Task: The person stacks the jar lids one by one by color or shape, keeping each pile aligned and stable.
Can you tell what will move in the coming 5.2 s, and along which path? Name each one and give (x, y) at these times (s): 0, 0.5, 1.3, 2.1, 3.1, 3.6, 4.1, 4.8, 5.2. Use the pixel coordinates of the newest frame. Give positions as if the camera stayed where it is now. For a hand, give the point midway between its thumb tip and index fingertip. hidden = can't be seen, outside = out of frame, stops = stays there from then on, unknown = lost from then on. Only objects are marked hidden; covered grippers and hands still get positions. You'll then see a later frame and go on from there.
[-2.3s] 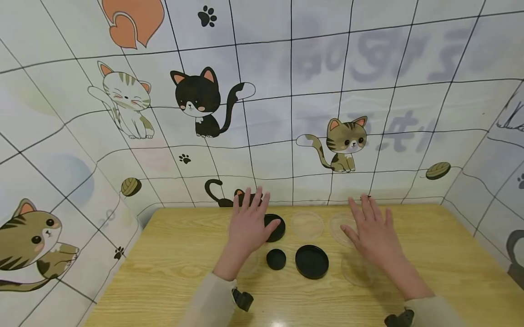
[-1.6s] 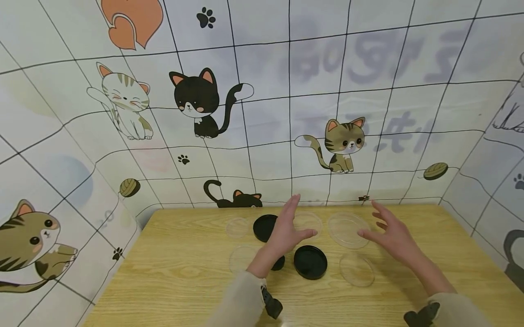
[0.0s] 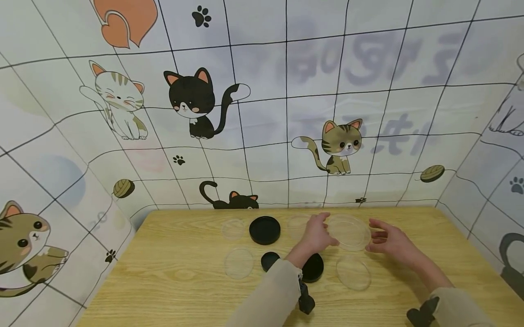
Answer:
large clear plastic lid: (349, 233) (354, 233) (359, 233) (359, 233) (357, 223) (344, 236) (326, 249) (295, 284) (281, 301)
left hand: (338, 228) (343, 229) (348, 235) (348, 233) (345, 224) (329, 237) (311, 251) (281, 290) (264, 308)
right hand: (371, 235) (375, 237) (379, 238) (379, 236) (377, 229) (369, 241) (352, 252) (320, 284) (305, 299)

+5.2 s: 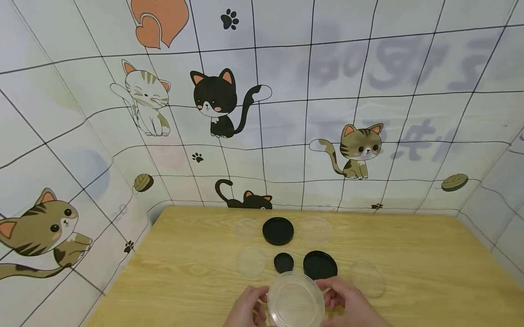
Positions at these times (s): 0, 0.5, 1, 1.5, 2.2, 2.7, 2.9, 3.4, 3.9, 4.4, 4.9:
large clear plastic lid: (296, 302) (282, 307) stops
medium clear plastic lid: (316, 230) (316, 230) (316, 230) (316, 230) (316, 230) (316, 230) (316, 230) (316, 230) (316, 230) (322, 231) (326, 233)
left hand: (277, 308) (265, 315) (262, 313) (259, 314) (262, 299) (293, 247) (298, 229) (302, 221) (306, 226) (312, 227) (318, 231)
right hand: (320, 302) (306, 308) (302, 307) (302, 307) (307, 301) (329, 244) (336, 233) (339, 230) (336, 232) (337, 234) (342, 235)

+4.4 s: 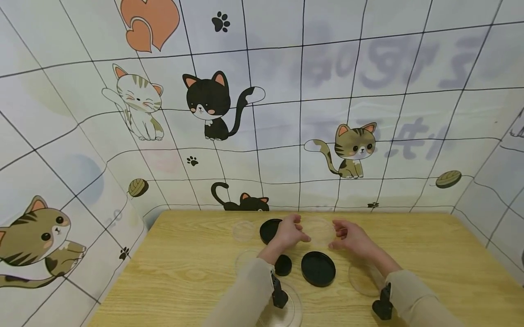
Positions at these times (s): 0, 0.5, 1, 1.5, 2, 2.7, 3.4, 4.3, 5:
medium clear plastic lid: (318, 232) (323, 233) (324, 232) (325, 230) (316, 237) (288, 272) (273, 300) (272, 306) (273, 305)
left hand: (309, 228) (315, 231) (315, 232) (317, 230) (304, 238) (275, 273) (261, 304) (260, 310) (261, 309)
right hand: (334, 234) (339, 235) (339, 235) (341, 233) (333, 240) (306, 271) (293, 298) (291, 305) (292, 305)

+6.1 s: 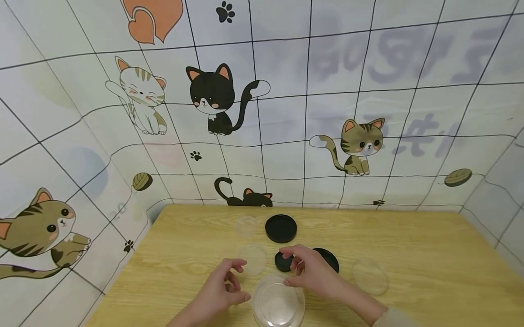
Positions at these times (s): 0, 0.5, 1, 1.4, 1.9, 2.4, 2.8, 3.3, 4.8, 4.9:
frosted plastic lid: (252, 259) (252, 259) (252, 259) (252, 259) (251, 258) (254, 255) (258, 267) (268, 290) (271, 301) (271, 301)
left hand: (251, 279) (239, 258) (241, 260) (244, 263) (244, 262) (247, 257) (249, 269) (260, 292) (263, 304) (263, 304)
right hand: (284, 267) (273, 249) (267, 255) (266, 258) (265, 259) (268, 252) (272, 263) (282, 287) (283, 300) (283, 299)

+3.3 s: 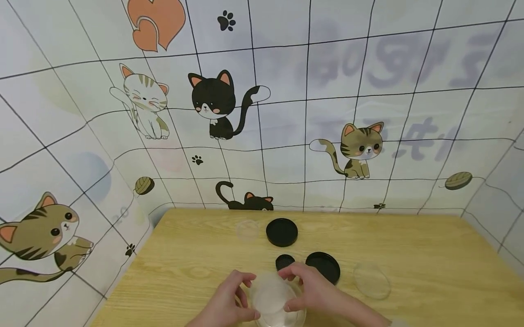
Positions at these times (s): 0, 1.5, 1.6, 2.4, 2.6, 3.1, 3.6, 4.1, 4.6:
frosted plastic lid: (269, 293) (272, 305) stops
left hand: (261, 296) (264, 308) (264, 308) (266, 299) (272, 292) (320, 269) (342, 261) (355, 260) (362, 265)
right hand: (283, 291) (284, 303) (284, 303) (298, 289) (306, 284) (338, 267) (381, 266) (394, 259) (397, 272)

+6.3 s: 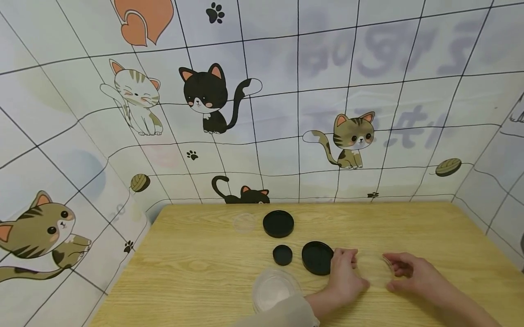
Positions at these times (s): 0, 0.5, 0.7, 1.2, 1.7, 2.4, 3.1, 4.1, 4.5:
small clear plastic lid: (373, 271) (376, 270) (376, 269) (356, 263) (318, 269) (275, 282) (268, 289) stops
left hand: (369, 269) (374, 268) (374, 266) (349, 263) (308, 270) (267, 286) (263, 294) (263, 295) (261, 289)
right hand: (389, 271) (393, 271) (392, 269) (371, 263) (334, 269) (290, 281) (284, 289) stops

